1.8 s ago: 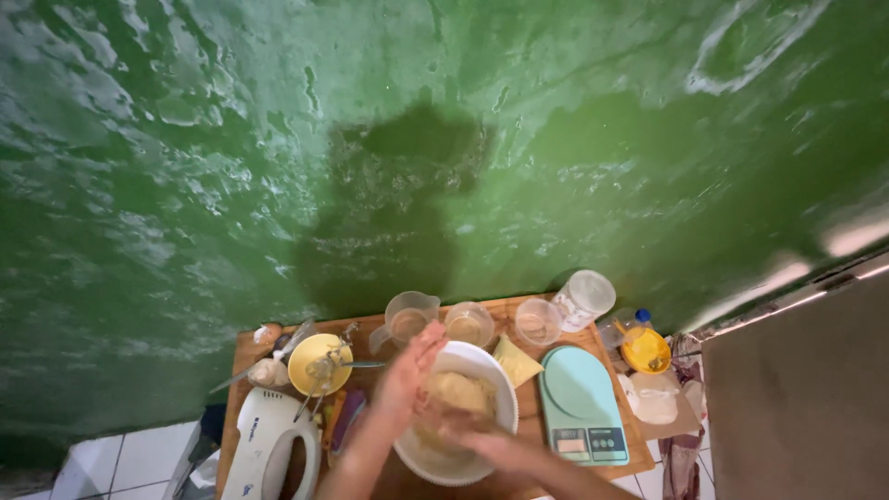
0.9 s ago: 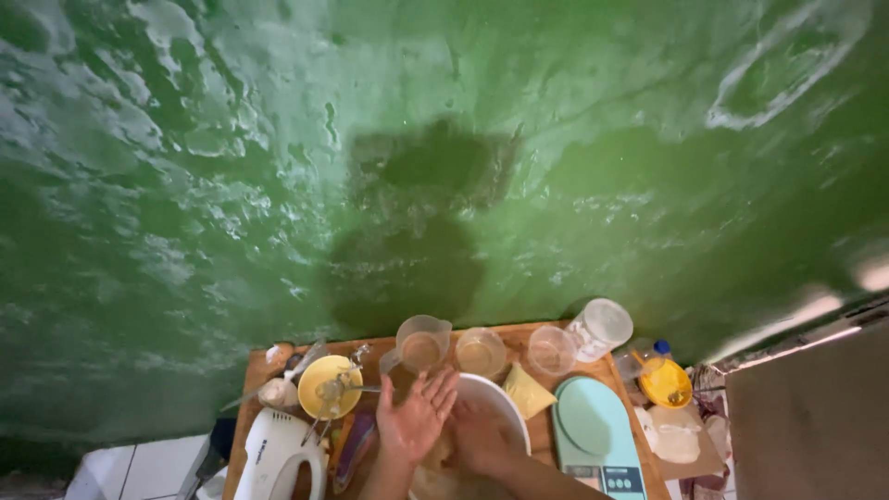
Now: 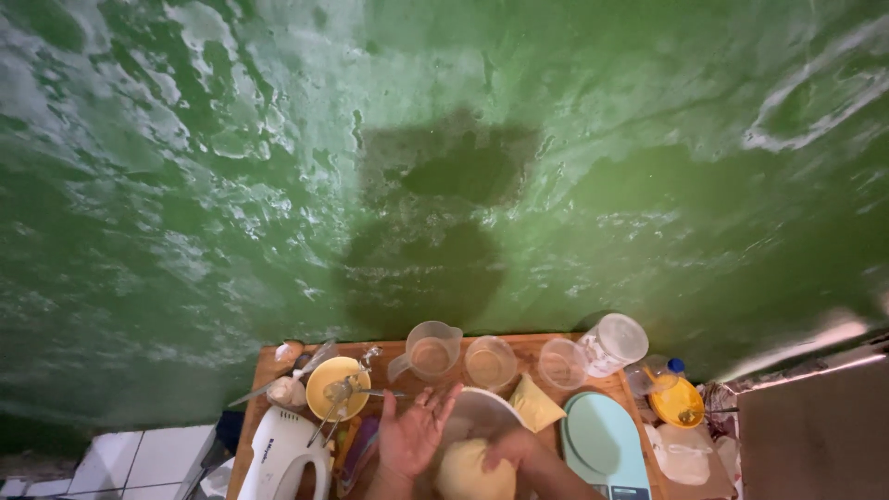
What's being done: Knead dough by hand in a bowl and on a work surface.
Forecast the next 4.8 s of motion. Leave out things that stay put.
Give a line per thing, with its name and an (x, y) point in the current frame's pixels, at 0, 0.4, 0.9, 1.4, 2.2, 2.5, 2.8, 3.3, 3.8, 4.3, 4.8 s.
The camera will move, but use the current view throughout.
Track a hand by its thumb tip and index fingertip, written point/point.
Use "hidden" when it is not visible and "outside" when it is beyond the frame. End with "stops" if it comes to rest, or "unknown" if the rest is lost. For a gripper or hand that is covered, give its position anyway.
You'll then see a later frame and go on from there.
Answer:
pale yellow dough ball: (475, 471) (490, 433) (467, 392) (495, 383) (492, 478) (479, 492) (517, 441) (476, 339) (547, 453) (511, 371) (415, 274)
left hand: (380, 389)/(431, 384) (383, 377)/(434, 373) (424, 367)/(458, 358) (445, 348)/(479, 329) outside/(470, 304) (497, 424)/(442, 331) (392, 335)/(456, 298) (431, 345)/(456, 301) outside/(412, 286) (416, 312)/(502, 324) (384, 306)/(405, 265)
right hand: (474, 477)/(449, 460) (529, 438)/(482, 422) (492, 449)/(516, 428) (628, 398)/(630, 347) outside/(521, 432) (509, 439)/(488, 429) (617, 416)/(585, 398) (530, 389)/(552, 317) outside/(740, 364) (615, 316)/(576, 308) (552, 338)/(541, 267)

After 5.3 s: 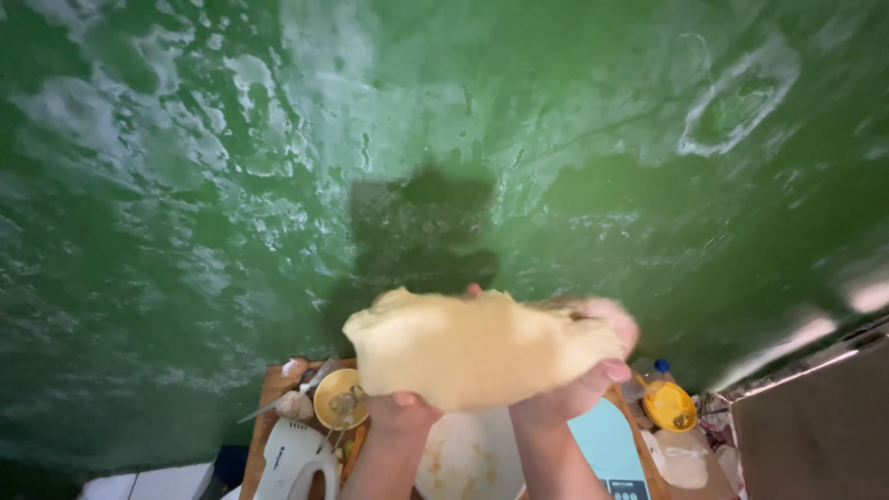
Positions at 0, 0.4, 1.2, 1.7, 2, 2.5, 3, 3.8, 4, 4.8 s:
pale yellow dough ball: (472, 349) (476, 357) (505, 379) (439, 323) (475, 380) (476, 349) (469, 338) (494, 333) (431, 310) (424, 315)
left hand: (403, 399)/(418, 286) (361, 388)/(430, 307) (430, 327)/(466, 315) (385, 303)/(417, 281) (404, 396)/(402, 330) (401, 260)/(408, 211) (493, 367)/(424, 321) (510, 396)/(470, 328) (366, 314)/(405, 284) (358, 315)/(399, 284)
right hand: (609, 364)/(573, 318) (650, 373)/(568, 325) (542, 288)/(522, 315) (518, 355)/(491, 292) (565, 426)/(560, 350) (499, 270)/(488, 231) (532, 329)/(487, 305) (558, 325)/(494, 300) (572, 351)/(486, 325) (608, 352)/(499, 333)

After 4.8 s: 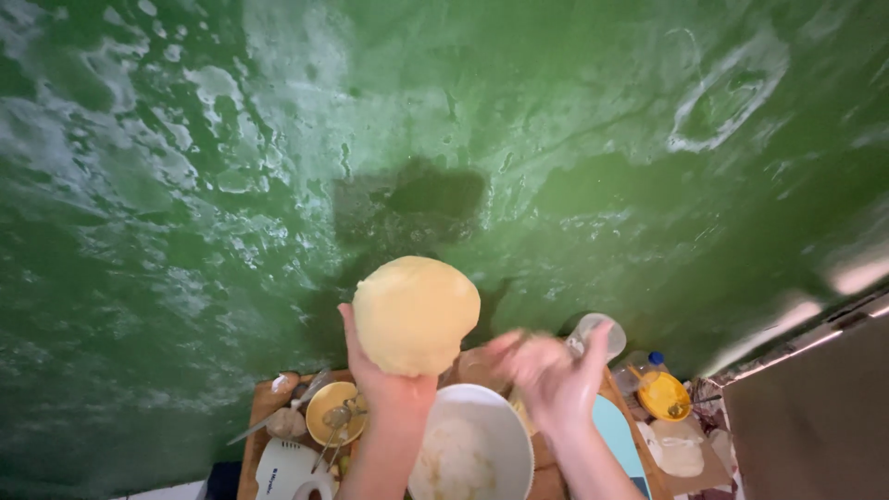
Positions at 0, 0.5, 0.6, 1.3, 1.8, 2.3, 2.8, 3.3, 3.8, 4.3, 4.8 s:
pale yellow dough ball: (414, 315) (484, 360) (447, 348) (466, 346) (476, 384) (457, 453) (463, 458) stops
left hand: (346, 320)/(387, 284) (428, 348)/(423, 309) (382, 346)/(399, 306) (429, 364)/(418, 321) (407, 342)/(426, 338) (439, 427)/(441, 424) (487, 434)/(462, 375) (467, 399)/(471, 383) (499, 403)/(501, 384) (510, 412)/(515, 401) (517, 425)/(521, 407)
right hand: (603, 342)/(491, 329) (560, 324)/(479, 312) (566, 338)/(474, 316) (558, 349)/(476, 326) (519, 359)/(480, 357) (468, 418)/(470, 425) (515, 386)/(468, 377) (575, 349)/(488, 342) (590, 346)/(482, 344) (586, 347)/(475, 348) (591, 350)/(488, 330)

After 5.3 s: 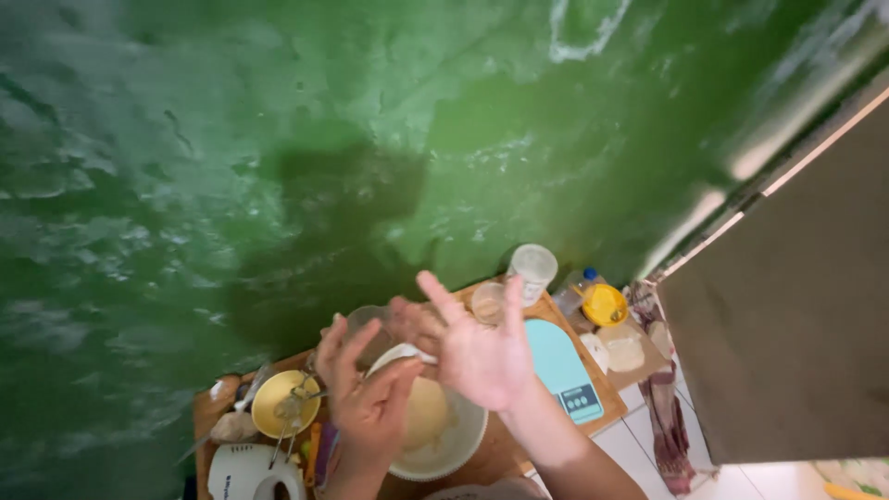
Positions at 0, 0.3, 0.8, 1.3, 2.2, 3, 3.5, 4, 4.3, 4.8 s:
left hand: (423, 374)/(423, 369) (420, 380)/(418, 369) (390, 361)/(391, 349) (405, 367)/(399, 360) (418, 363)/(411, 349) (416, 382)/(413, 364) (403, 412)/(399, 402) (414, 408)/(414, 382) (401, 410)/(402, 395) (402, 389)/(397, 368)
right hand: (519, 283)/(417, 280) (520, 274)/(422, 272) (544, 282)/(438, 276) (551, 308)/(429, 290) (549, 324)/(424, 305) (504, 498)/(414, 436) outside/(409, 396) (445, 499)/(428, 411) outside/(421, 421) (450, 493)/(431, 422)

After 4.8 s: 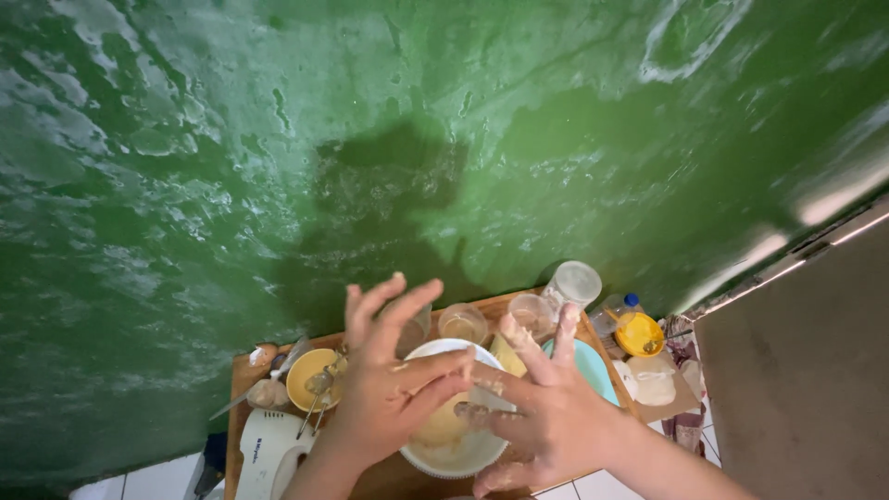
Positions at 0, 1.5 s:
left hand: (461, 380)/(461, 359) (474, 379)/(476, 369)
right hand: (487, 492)/(477, 419) (498, 482)/(510, 431)

